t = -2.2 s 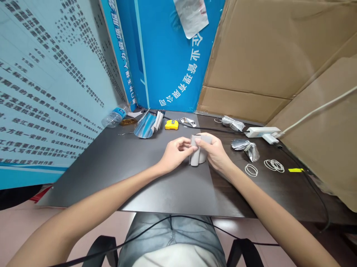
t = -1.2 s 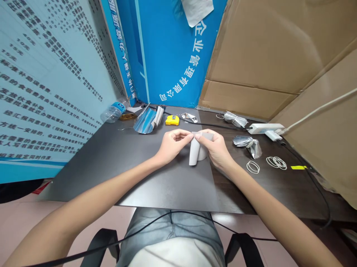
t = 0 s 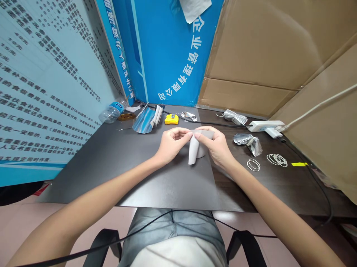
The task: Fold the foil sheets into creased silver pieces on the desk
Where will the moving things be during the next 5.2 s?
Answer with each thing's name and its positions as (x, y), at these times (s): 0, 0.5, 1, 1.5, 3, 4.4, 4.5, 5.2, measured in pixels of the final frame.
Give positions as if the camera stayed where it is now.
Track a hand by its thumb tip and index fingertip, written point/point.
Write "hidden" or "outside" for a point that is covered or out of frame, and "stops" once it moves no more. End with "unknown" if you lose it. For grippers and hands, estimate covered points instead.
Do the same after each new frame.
silver foil sheet with white backing: (196, 148) (195, 147) (195, 145) (197, 146) (196, 158) (195, 154) (195, 154) (198, 155)
left hand: (195, 134)/(191, 134) (195, 134)/(191, 134) (193, 132)/(190, 133) (192, 133)/(189, 134) (181, 144)/(188, 148) (191, 156)/(188, 151) (193, 158)/(188, 151) (197, 165)/(188, 148)
right hand: (196, 133)/(197, 132) (197, 132)/(198, 132) (198, 132)/(197, 131) (196, 134)/(198, 135) (195, 155)/(189, 156) (196, 159)/(193, 158) (197, 161)/(194, 160) (205, 181)/(201, 177)

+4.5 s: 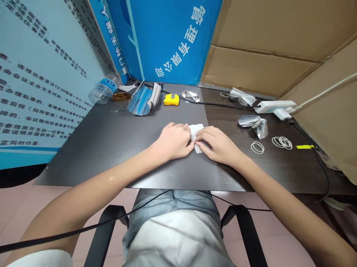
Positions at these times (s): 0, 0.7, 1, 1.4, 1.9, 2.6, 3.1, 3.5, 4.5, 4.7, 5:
left hand: (194, 141)/(189, 134) (199, 148)/(189, 130) (199, 148)/(189, 131) (198, 148)/(189, 131) (198, 148)/(189, 133) (198, 148)/(189, 132) (199, 148)/(189, 132) (200, 147)/(189, 132) (200, 148)/(188, 133) (202, 153)/(200, 131) (195, 157)/(205, 151)
right hand: (199, 144)/(195, 143) (206, 163)/(202, 160) (204, 163)/(200, 159) (205, 162)/(200, 158) (205, 162)/(200, 158) (205, 162)/(200, 159) (209, 157)/(205, 154) (207, 159)/(201, 152) (212, 159)/(201, 151) stops

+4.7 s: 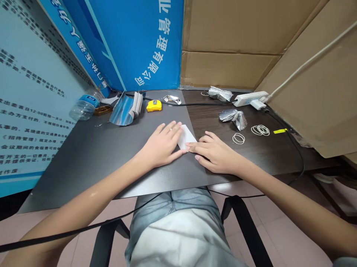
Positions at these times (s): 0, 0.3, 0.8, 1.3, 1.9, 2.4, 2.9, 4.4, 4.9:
silver foil sheet with white backing: (186, 138) (184, 136) (183, 136) (183, 137) (182, 137) (182, 137) (182, 135) (189, 153) (189, 156)
left hand: (187, 152)/(184, 132) (181, 157)/(190, 150) (179, 152)/(186, 154) (180, 152)/(186, 154) (180, 152)/(185, 155) (175, 153)/(187, 156) (187, 167)/(195, 146) (177, 174)/(187, 151) (179, 158)/(184, 146)
right hand: (198, 156)/(188, 151) (197, 157)/(188, 151) (198, 158)/(189, 150) (199, 161)/(188, 157) (197, 159)/(189, 152) (197, 162)/(185, 154) (196, 162)/(188, 157) (196, 186)/(193, 162) (205, 151)/(204, 156)

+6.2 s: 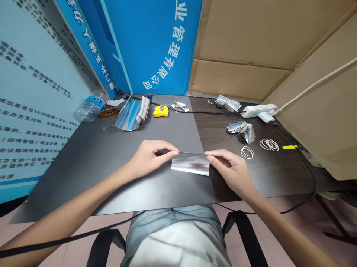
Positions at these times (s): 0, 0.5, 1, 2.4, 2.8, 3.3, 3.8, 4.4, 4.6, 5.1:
silver foil sheet with white backing: (191, 163) (183, 152) (180, 153) stops
left hand: (178, 154)/(179, 155) (161, 160)/(178, 164) (159, 162)/(169, 164) (158, 166)/(168, 162) (157, 167)/(168, 163) (157, 166)/(169, 163) (190, 197)/(183, 163) (216, 208)/(186, 162) (217, 212)/(183, 162) (216, 210)/(181, 161)
right hand: (208, 157)/(204, 156) (206, 161)/(197, 164) (205, 163)/(195, 159) (206, 165)/(190, 163) (206, 164)/(191, 163) (205, 164)/(191, 163) (204, 166)/(191, 164) stops

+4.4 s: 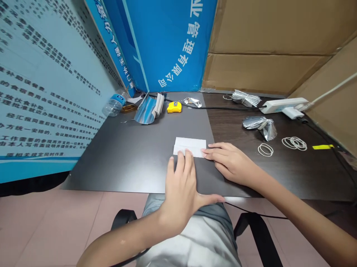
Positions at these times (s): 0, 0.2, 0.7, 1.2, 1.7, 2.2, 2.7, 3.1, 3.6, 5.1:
silver foil sheet with white backing: (190, 148) (191, 147) (190, 147) (190, 146) (187, 147) (188, 147) (189, 147) (189, 146) (190, 146) (192, 166)
left hand: (226, 200)/(197, 154) (227, 204)/(194, 155) (226, 201)/(192, 154) (219, 198)/(192, 153) (221, 201)/(197, 158) (221, 201)/(198, 156) (218, 200)/(197, 155) (217, 200)/(197, 155) (215, 197)/(197, 155) (193, 213)/(189, 163)
right hand: (217, 160)/(204, 159) (217, 160)/(204, 159) (217, 160)/(205, 159) (217, 159)/(205, 159) (197, 164)/(187, 151) (189, 165)/(177, 147) (198, 158)/(186, 140) (203, 193)/(184, 148) (218, 147)/(198, 131) (207, 203)/(198, 170)

